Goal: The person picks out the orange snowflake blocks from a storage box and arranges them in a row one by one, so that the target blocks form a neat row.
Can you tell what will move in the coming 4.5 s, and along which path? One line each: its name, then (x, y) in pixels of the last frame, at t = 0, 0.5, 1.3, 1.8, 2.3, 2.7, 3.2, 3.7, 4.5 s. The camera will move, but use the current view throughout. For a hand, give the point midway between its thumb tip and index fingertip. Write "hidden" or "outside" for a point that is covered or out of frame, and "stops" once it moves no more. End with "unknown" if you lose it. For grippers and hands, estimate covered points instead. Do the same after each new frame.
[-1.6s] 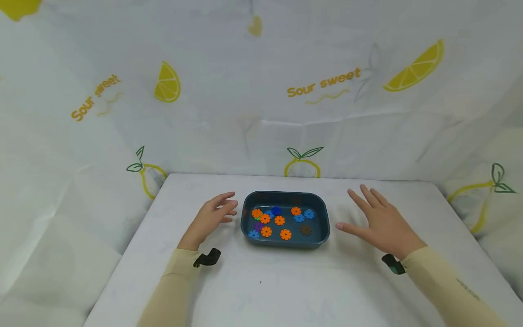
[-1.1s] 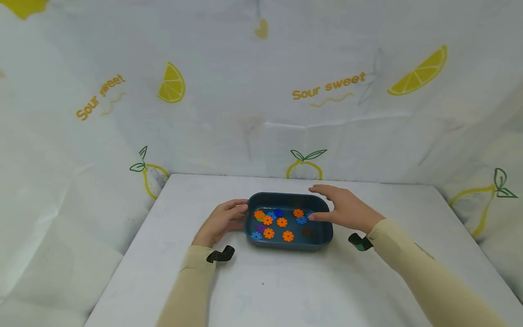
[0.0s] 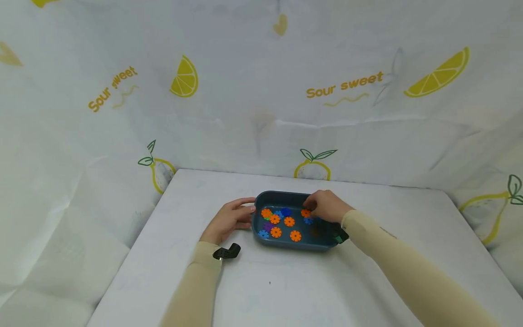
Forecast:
orange snowflake block: (306, 213) (298, 213) (293, 215) (293, 215) (297, 212) (316, 205) (357, 211) (360, 220) (356, 224)
right hand: (313, 213) (305, 214) (297, 215) (297, 216) (301, 214) (322, 208) (361, 214) (365, 223) (360, 225)

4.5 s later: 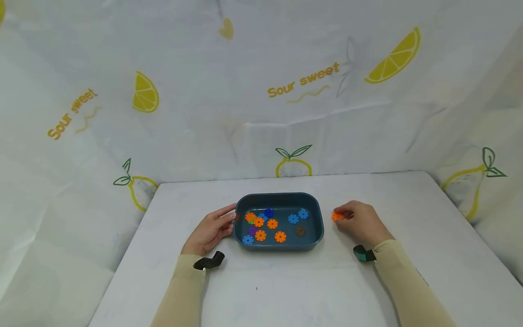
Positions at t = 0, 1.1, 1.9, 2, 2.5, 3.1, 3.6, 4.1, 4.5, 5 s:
orange snowflake block: (272, 223) (272, 223) (272, 223) (272, 223) (272, 223) (271, 224) (272, 223) (271, 220) (276, 213) (308, 204)
right hand: (341, 218) (344, 217) (285, 200) (279, 205) (274, 221) (273, 224) (274, 225) (274, 222) (280, 215) (315, 207)

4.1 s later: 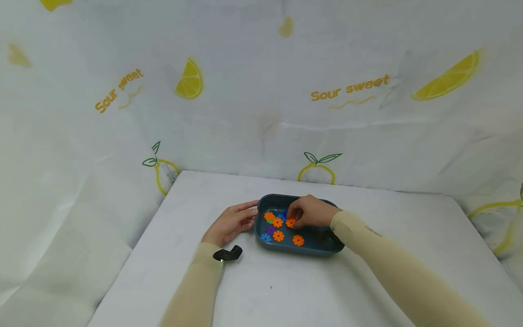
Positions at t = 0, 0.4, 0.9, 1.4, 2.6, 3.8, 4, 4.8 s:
orange snowflake block: (291, 223) (298, 216) (333, 212) (363, 223) (372, 230) stops
right hand: (295, 225) (304, 218) (342, 215) (371, 225) (380, 233) (379, 233) (379, 234) (379, 226)

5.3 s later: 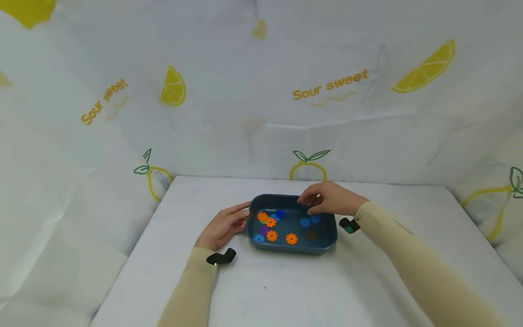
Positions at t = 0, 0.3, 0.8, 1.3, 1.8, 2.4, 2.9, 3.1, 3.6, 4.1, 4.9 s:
orange snowflake block: (292, 239) (292, 239) (290, 239) (290, 237) (282, 223) (315, 212) (350, 216) (363, 218) (375, 222) (378, 225) (377, 227)
right hand: (311, 208) (294, 225) (292, 240) (294, 240) (286, 226) (321, 215) (356, 217) (369, 220) (382, 225) stops

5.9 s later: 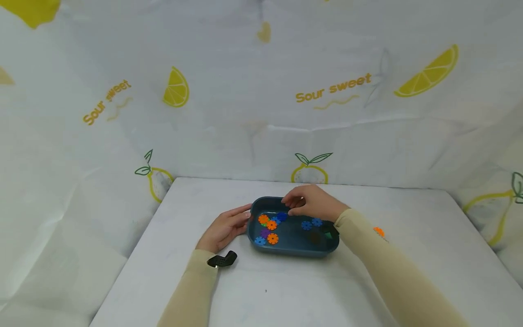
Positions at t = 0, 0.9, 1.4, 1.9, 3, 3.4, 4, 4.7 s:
orange snowflake block: (271, 225) (271, 224) (272, 223) (278, 220) (343, 210) (371, 217) (390, 225) (391, 229)
right hand: (292, 209) (276, 225) (275, 226) (283, 224) (352, 214) (378, 221) (398, 229) (399, 234)

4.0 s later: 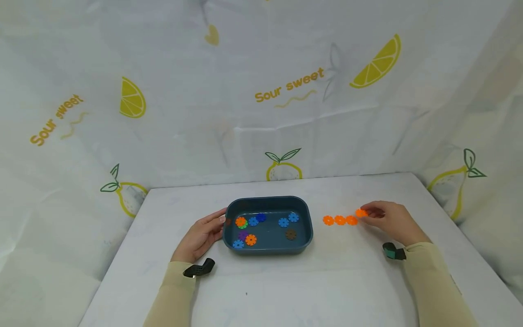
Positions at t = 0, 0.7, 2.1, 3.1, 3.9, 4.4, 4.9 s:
right hand: (368, 217) (369, 221) (366, 215) (266, 218) (251, 237) stops

